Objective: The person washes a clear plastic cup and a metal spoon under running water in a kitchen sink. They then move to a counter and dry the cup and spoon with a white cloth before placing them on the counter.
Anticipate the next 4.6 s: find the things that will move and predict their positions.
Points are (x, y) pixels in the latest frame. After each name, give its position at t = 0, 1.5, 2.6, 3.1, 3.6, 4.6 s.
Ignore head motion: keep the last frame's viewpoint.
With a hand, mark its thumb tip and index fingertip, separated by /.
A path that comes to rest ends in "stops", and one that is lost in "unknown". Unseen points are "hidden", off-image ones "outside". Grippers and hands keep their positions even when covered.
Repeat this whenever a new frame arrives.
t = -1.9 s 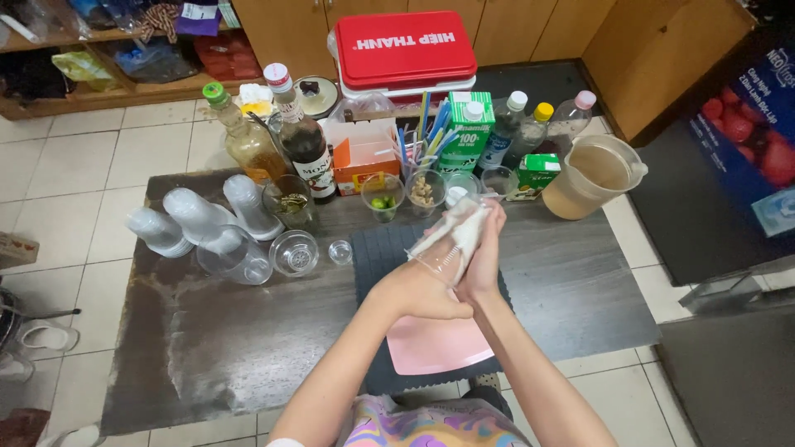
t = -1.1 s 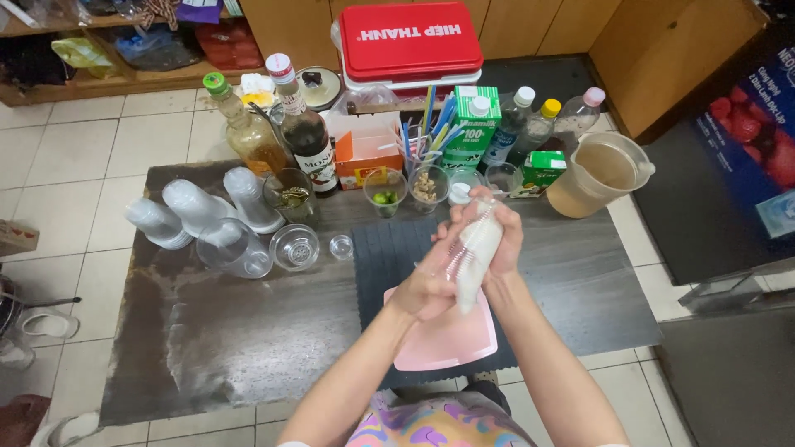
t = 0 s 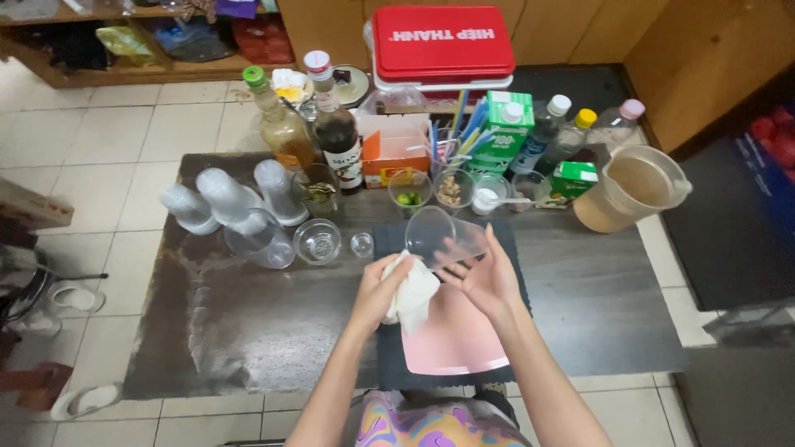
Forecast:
clear plastic cup: (443, 238) (258, 246) stops
white cloth: (411, 292) (400, 271) (595, 305) (582, 298) (625, 309) (625, 273)
left hand: (418, 260)/(418, 257) (366, 242)/(356, 202) (616, 335)/(640, 308) (564, 258)/(537, 259) (608, 288)/(598, 294) (613, 247)/(582, 238)
right hand: (488, 226)/(471, 230) (424, 214)/(377, 217) (558, 250)/(545, 239) (593, 290)/(575, 272) (631, 273)/(618, 263) (687, 263)/(686, 255)

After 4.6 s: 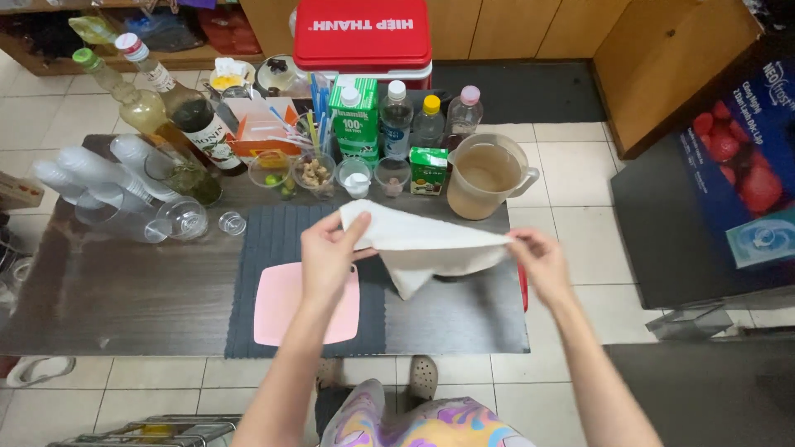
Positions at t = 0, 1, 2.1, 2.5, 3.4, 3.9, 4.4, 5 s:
white cloth: (422, 246) (437, 284) (435, 275) (436, 274) (476, 278) (471, 273) (453, 266) (450, 267)
left hand: (370, 215)/(362, 209) (356, 330)/(357, 337) (395, 271)/(381, 248) (373, 264)/(370, 264) (437, 265)/(433, 256) (446, 254)/(438, 258) (435, 273)/(434, 249) (434, 272)/(420, 271)
right hand: (505, 241)/(504, 234) (512, 325)/(506, 325) (459, 274)/(477, 251) (468, 254)/(458, 255) (488, 271)/(496, 259) (489, 271)/(505, 254) (448, 272)/(461, 247) (446, 264)/(464, 243)

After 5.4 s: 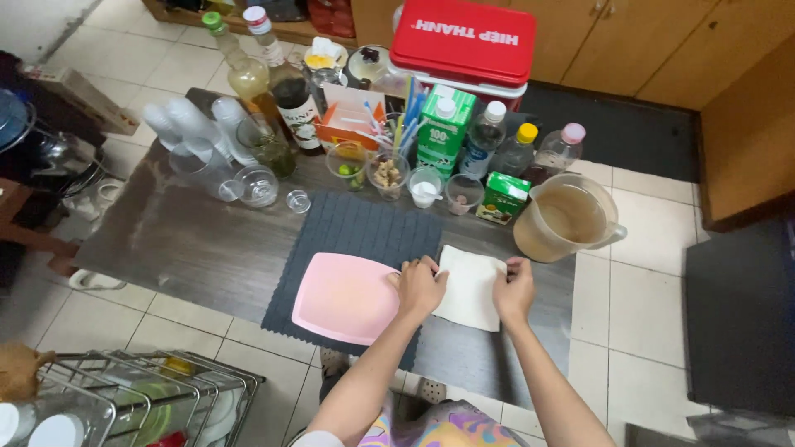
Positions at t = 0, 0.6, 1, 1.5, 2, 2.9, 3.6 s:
white cloth: (470, 287) (466, 273) (446, 270) (427, 253) stops
left hand: (445, 276)/(438, 276) (450, 272)/(444, 245) (365, 261)/(370, 245) (247, 233)/(257, 228) (378, 167)/(370, 161) (366, 166)/(366, 155) (368, 173)/(372, 163)
right hand: (502, 274)/(508, 265) (456, 271)/(471, 250) (440, 265)/(453, 242) (354, 263)/(363, 240) (381, 260)/(385, 247) (394, 177)/(399, 177) (400, 168)/(402, 174)

